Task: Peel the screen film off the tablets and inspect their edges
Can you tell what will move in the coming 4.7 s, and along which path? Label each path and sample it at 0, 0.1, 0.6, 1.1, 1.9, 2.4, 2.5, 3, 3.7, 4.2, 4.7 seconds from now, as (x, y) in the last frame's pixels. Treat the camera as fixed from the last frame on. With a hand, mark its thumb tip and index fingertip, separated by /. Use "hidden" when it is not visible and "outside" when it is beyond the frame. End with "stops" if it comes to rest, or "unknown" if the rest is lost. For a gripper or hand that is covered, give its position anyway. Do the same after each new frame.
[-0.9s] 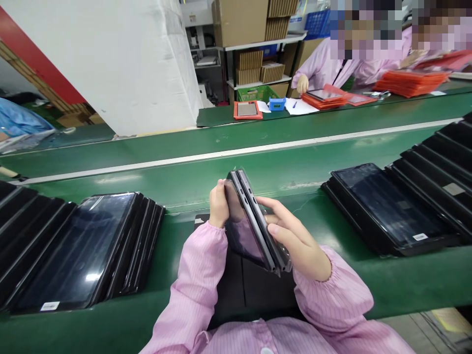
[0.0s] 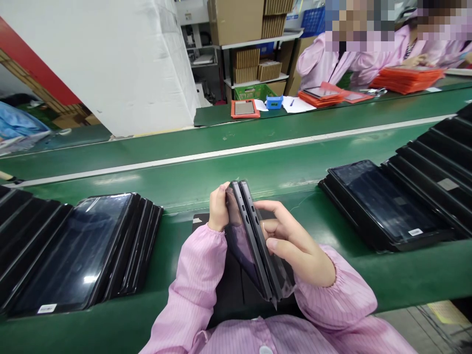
grey tablet with protective film: (265, 239) (266, 240) (265, 251) (270, 270) (279, 233) (283, 248) (278, 251) (239, 208) (231, 214) stops
grey tablet with protective film: (249, 243) (249, 244) (250, 254) (254, 271) (260, 237) (259, 246) (255, 246) (231, 218) (223, 219) stops
left hand: (223, 182)/(233, 197) (223, 183)/(234, 198) (224, 187)/(235, 202) (229, 196)/(239, 211) (225, 187)/(237, 199) (217, 199)/(217, 193) unknown
right hand: (262, 238)/(251, 208) (262, 240)/(250, 208) (267, 248)/(250, 209) (261, 259)/(253, 209) (276, 215)/(256, 201) (263, 254)/(252, 201) (262, 259)/(252, 203) (254, 262)/(243, 243) (235, 240)/(236, 245) (242, 232)/(244, 243) (240, 233)/(239, 243)

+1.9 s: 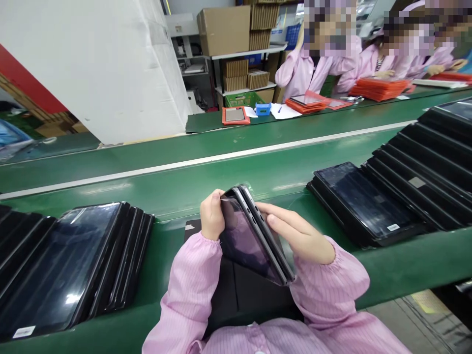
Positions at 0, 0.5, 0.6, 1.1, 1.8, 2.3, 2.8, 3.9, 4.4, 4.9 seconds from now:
grey tablet with protective film: (267, 234) (268, 248) (264, 251) (228, 212) (221, 218) (224, 215) (223, 216) (230, 226) (233, 226) (238, 233)
grey tablet with protective film: (249, 239) (246, 247) (242, 248) (221, 222) (214, 224) (216, 220) (215, 221) (222, 230) (224, 231) (227, 236)
left hand: (214, 192)/(227, 204) (207, 204)/(208, 198) unknown
right hand: (262, 217)/(244, 205) (250, 255)/(239, 205) (249, 260)/(239, 206) (243, 264)/(233, 246) (225, 244)/(227, 249) (232, 235)/(234, 247) (231, 237)/(230, 247) (237, 255)/(243, 261) (240, 258)/(245, 263) (240, 259)/(244, 259)

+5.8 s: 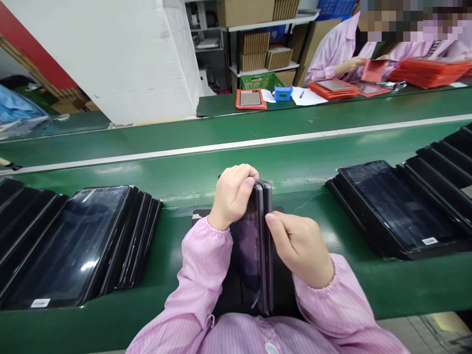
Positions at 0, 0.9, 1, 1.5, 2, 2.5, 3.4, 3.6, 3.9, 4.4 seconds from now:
grey tablet with protective film: (268, 246) (266, 240) (261, 244) (254, 242) (270, 237) (239, 232) (221, 224) (221, 223) stops
grey tablet with protective film: (252, 248) (249, 245) (243, 246) (238, 244) (247, 238) (236, 243) hidden hidden hidden hidden
left hand: (252, 175)/(255, 188) (228, 179)/(233, 173) (224, 187)/(238, 195) (226, 165)/(226, 192) (237, 167)/(238, 194) (176, 196)/(201, 208) (210, 252)/(211, 228) (212, 250)/(213, 227) (212, 248)/(212, 229) (212, 248)/(210, 233)
right hand: (267, 214)/(277, 239) (250, 230)/(249, 215) (248, 237)/(245, 218) (241, 286)/(241, 264) (256, 281)/(266, 276) (246, 241)/(236, 232) (235, 208)/(240, 201) (239, 209)/(247, 210) (208, 243)/(212, 253) (187, 329)/(193, 329)

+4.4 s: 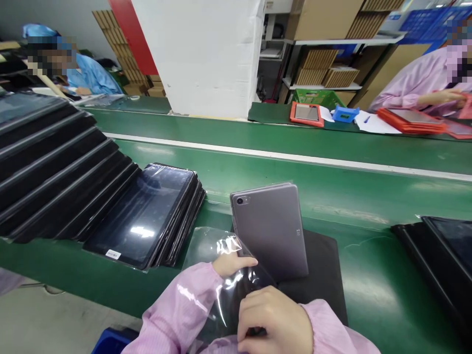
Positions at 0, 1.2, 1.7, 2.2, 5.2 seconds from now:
grey tablet with protective film: (270, 234) (258, 247) (244, 232) (248, 233) hidden
grey tablet with protective film: hidden (328, 260) (325, 279) (323, 266) (333, 260)
black foam pad: (319, 277) (319, 277) (319, 277) (304, 289) hidden
left hand: (259, 262)/(254, 243) (249, 248)/(244, 243) (232, 237)/(231, 236) (237, 235)/(237, 237) unknown
right hand: (237, 344)/(242, 347) (430, 318)/(402, 298) (331, 340)/(315, 323) (299, 314)/(298, 288) (315, 240)/(311, 235)

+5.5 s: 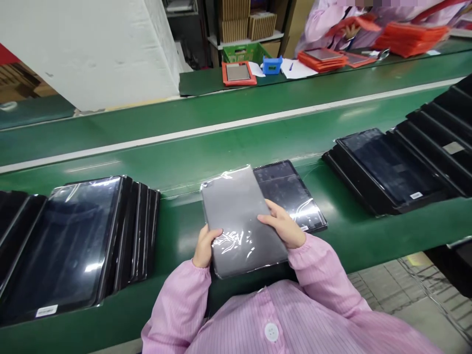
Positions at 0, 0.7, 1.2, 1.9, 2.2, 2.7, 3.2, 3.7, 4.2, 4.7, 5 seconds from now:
grey tablet with protective film: (242, 221) (235, 235) (242, 234) (253, 222) (306, 208) (309, 202) (304, 209) (428, 233) hidden outside outside
left hand: (225, 229)/(226, 221) (214, 218)/(214, 214) (223, 227)/(213, 215) (235, 214)/(234, 214) (271, 194)/(264, 200) (275, 206)/(265, 199) (282, 210)/(278, 210) (275, 210)/(275, 214) (276, 209)/(272, 208) (276, 211)/(272, 210) (278, 212)/(271, 214)
right hand: (257, 215)/(250, 201) (266, 253)/(263, 255) (263, 261)/(260, 239) (289, 235)/(283, 215) (318, 211)/(314, 202) (318, 208)/(313, 199) unknown

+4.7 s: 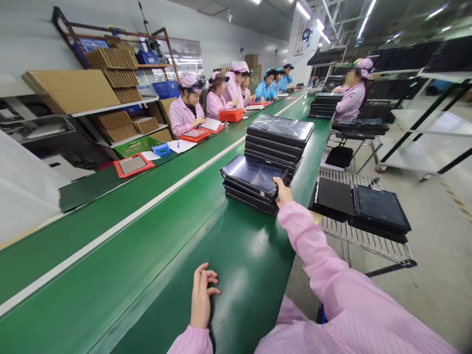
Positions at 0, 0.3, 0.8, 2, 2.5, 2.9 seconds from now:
left hand: (204, 269)/(207, 266) (205, 269)/(208, 272) (207, 268)/(211, 274) (219, 266)/(220, 272) outside unknown

